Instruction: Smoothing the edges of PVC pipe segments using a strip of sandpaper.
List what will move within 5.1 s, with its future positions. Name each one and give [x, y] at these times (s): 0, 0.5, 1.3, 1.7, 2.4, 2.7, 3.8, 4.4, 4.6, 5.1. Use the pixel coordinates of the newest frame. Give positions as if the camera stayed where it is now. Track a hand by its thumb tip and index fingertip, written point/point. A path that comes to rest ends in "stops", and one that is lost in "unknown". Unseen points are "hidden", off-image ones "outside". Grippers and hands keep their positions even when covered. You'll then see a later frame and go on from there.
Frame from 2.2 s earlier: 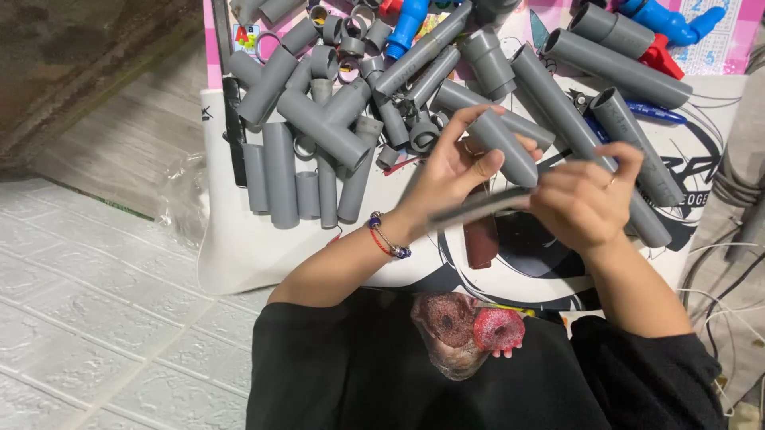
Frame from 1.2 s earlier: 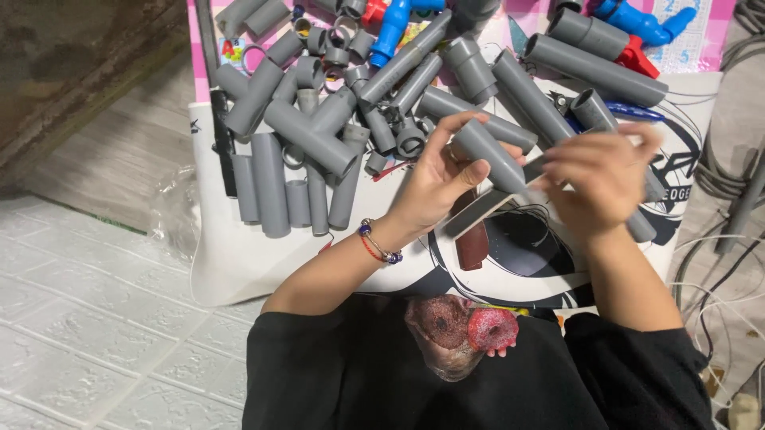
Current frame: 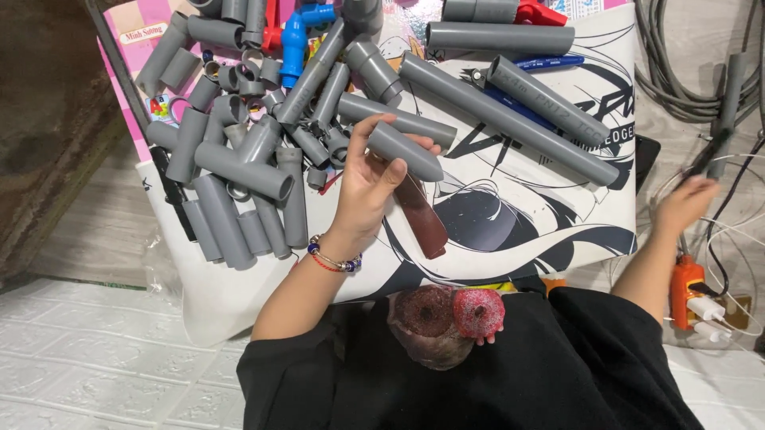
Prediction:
short gray PVC pipe with angled tip: [405, 152] [404, 150] [393, 158] [386, 159] [378, 157] [400, 166] [405, 161] [406, 164] [409, 164] [416, 159]
black sandpaper strip file: [708, 161] [742, 60] [422, 198] [429, 195] [411, 213] [407, 215] [419, 204] [407, 210] [461, 164] [418, 207]
left hand: [405, 165]/[391, 117] [398, 159]/[392, 107] [384, 163]/[377, 120] [381, 168]/[368, 124] [371, 174]/[355, 122] [393, 182]/[384, 128] [394, 168]/[387, 122] [399, 171]/[392, 125] [399, 171]/[392, 125] [416, 174]/[401, 121]
right hand: [698, 178]/[696, 182] [754, 86]/[730, 58] [428, 192]/[440, 160] [435, 189]/[446, 151] [424, 198]/[436, 167] [434, 196]/[441, 169] [467, 158]/[479, 134] [437, 167]/[450, 141] [461, 159]/[472, 131] [450, 171]/[464, 148]

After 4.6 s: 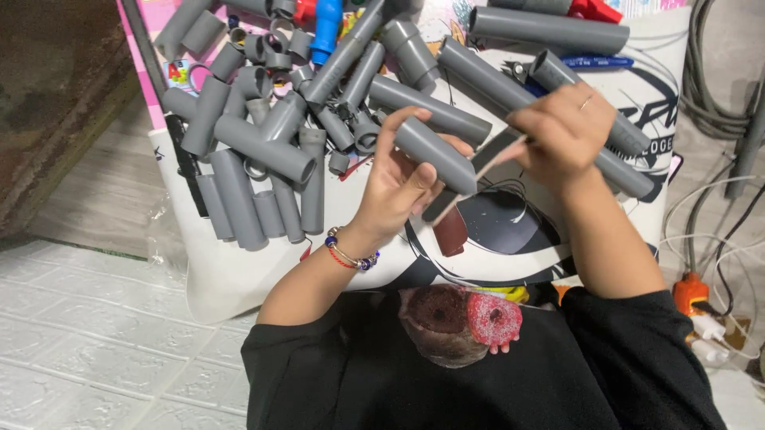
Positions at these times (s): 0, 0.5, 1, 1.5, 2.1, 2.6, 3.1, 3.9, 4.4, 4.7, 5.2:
short gray PVC pipe with angled tip: [436, 155] [444, 151] [447, 155] [451, 154] [431, 141] [435, 142] [441, 143] [431, 134] [430, 131] [429, 136] [439, 144]
black sandpaper strip file: [488, 160] [439, 201] [498, 153] [447, 205] [702, 21] [528, 137] [486, 167] [459, 190] [502, 140] [503, 169] [469, 175]
left hand: [426, 163]/[422, 114] [444, 167]/[432, 110] [449, 173]/[434, 126] [453, 165]/[437, 117] [430, 157]/[419, 105] [434, 148]/[433, 91] [439, 151]/[439, 94] [423, 144]/[421, 84] [420, 142]/[416, 86] [424, 148]/[422, 89] [441, 153]/[436, 99]
right hand: [490, 154]/[501, 126] [476, 166]/[491, 143] [499, 144]/[516, 121] [473, 166]/[481, 150] [656, 71]/[633, 64] [531, 93]/[536, 98] [501, 138]/[511, 119] [475, 160]/[492, 148] [520, 122]/[531, 103] [510, 154]/[521, 128] [475, 156]/[484, 138]

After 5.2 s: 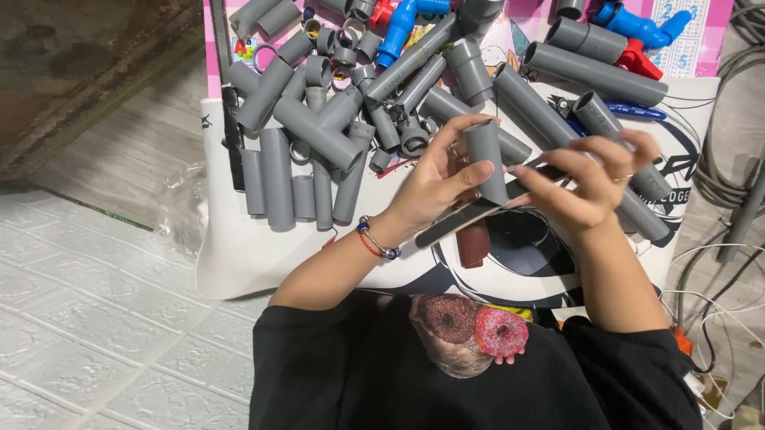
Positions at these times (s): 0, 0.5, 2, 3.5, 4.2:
black sandpaper strip file: [504, 195] [536, 178] [541, 183] [729, 119] [485, 200]
right hand: [514, 178]/[525, 163] [543, 170]/[561, 144] [555, 155]/[564, 156] [719, 127]/[723, 121] [528, 170]/[537, 163]

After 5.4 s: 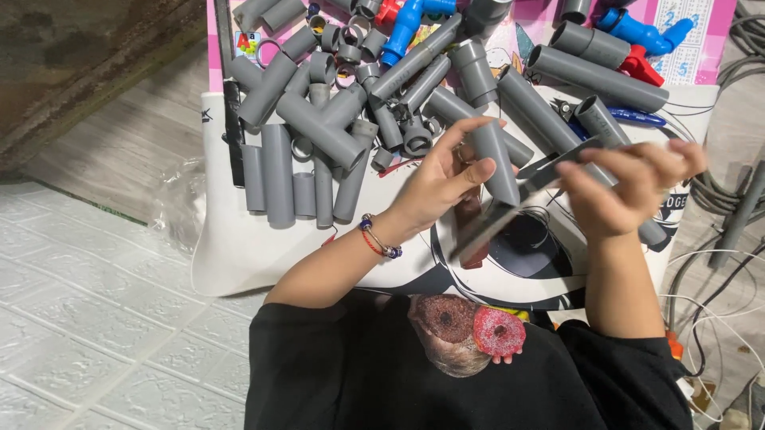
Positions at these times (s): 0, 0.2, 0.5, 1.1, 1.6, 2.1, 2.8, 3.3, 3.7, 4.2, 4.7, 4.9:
black sandpaper strip file: [533, 189] [682, 131] [505, 219] [559, 173] [476, 221] [527, 171] [490, 196] [548, 164] [560, 159] [731, 121] [559, 177] [600, 156]
left hand: [489, 167]/[495, 120] [487, 167]/[493, 120] [480, 157]/[489, 108] [483, 159]/[488, 111] [487, 155]/[489, 103] [483, 159]/[491, 109] [487, 162]/[483, 120] [490, 168]/[478, 130] [493, 171]/[483, 134] [483, 154]/[491, 105] [489, 157]/[505, 103] [494, 161]/[511, 110]
right hand: [567, 167]/[571, 159] [690, 119]/[680, 134] [557, 172]/[551, 176] [582, 133]/[591, 139] [522, 168]/[525, 185] [552, 137]/[565, 156] [544, 154]/[546, 164] [578, 148]/[586, 147] [583, 137]/[598, 142] [693, 121]/[717, 128] [597, 143]/[596, 150] [635, 150]/[634, 159]

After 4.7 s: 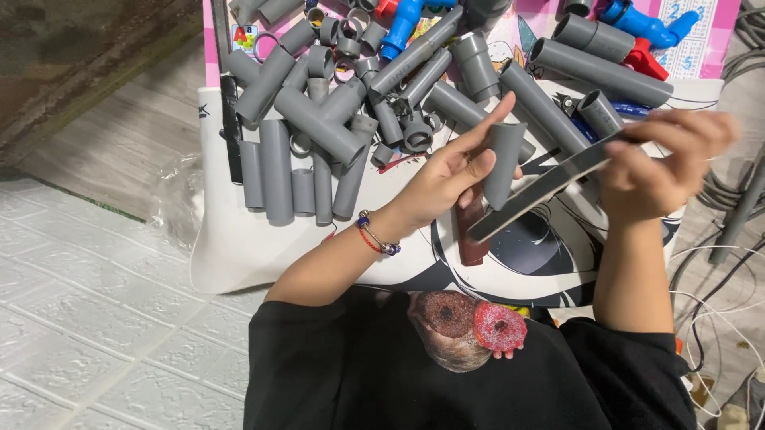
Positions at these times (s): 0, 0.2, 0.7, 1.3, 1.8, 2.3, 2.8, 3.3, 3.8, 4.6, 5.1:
short gray PVC pipe with angled tip: [502, 162] [504, 165] [505, 154] [507, 155] [514, 163] [515, 171] [518, 151] [516, 152] [521, 148] [515, 149] [514, 147]
black sandpaper strip file: [562, 174] [603, 153] [655, 115] [654, 109] [624, 103] [539, 134] [547, 135] [538, 142] [547, 123] [533, 134] [530, 128]
left hand: [492, 153]/[508, 99] [497, 158]/[514, 106] [497, 156]/[510, 95] [494, 155]/[523, 113] [500, 163]/[520, 124] [495, 154]/[529, 146] [478, 148]/[519, 130] [476, 142]/[513, 128] [483, 153]/[520, 119] [476, 145]/[510, 132] [475, 140]/[508, 128]
right hand: [600, 140]/[599, 148] [639, 148]/[637, 156] [650, 131]/[655, 135] [651, 124]/[654, 131] [617, 136]/[624, 134] [566, 160]/[560, 159] [573, 159]/[568, 157] [567, 162]/[563, 159] [580, 151]/[571, 151] [565, 156]/[562, 155] [563, 150]/[557, 153]

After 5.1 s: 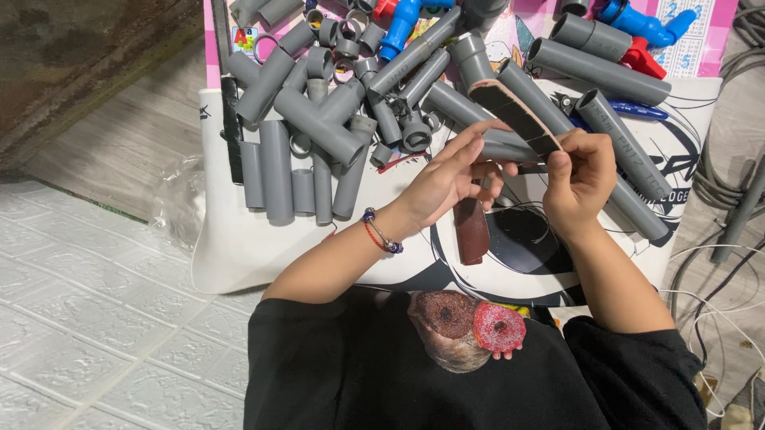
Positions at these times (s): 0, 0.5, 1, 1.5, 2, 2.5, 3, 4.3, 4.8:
left hand: [473, 139]/[507, 127] [475, 138]/[507, 127] [472, 133]/[506, 124] [469, 133]/[502, 136] [475, 140]/[508, 135] [474, 144]/[511, 130] [469, 135]/[507, 132] [484, 165]/[516, 143] [486, 162]/[517, 141]

